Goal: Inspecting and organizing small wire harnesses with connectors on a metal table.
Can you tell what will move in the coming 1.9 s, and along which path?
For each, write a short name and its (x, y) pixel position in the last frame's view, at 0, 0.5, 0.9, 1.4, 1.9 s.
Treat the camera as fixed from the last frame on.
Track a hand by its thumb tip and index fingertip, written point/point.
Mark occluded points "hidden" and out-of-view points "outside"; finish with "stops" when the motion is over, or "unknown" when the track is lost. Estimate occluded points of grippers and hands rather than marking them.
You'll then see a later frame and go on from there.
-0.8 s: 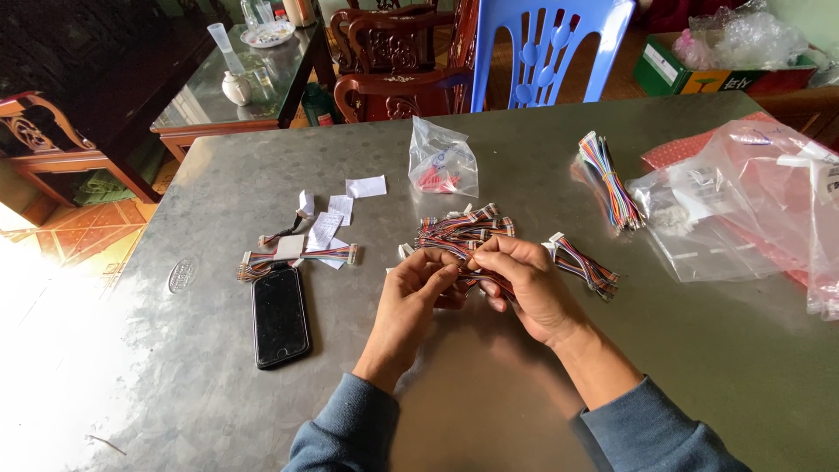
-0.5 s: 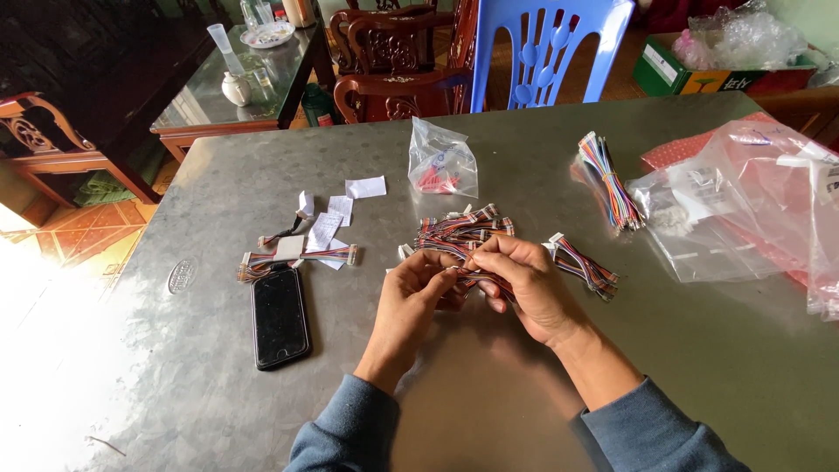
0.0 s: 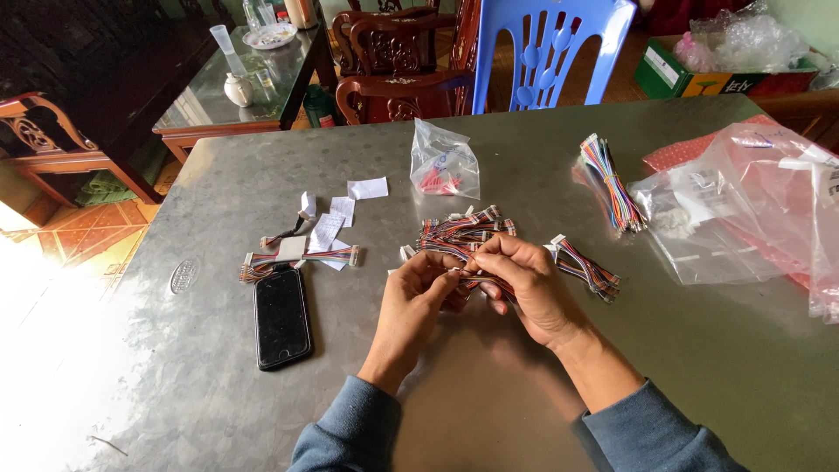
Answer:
right hand: (476, 255)/(472, 263) (473, 262)/(471, 270) (469, 268)/(467, 273) (472, 269)/(480, 270) (474, 274)/(483, 273)

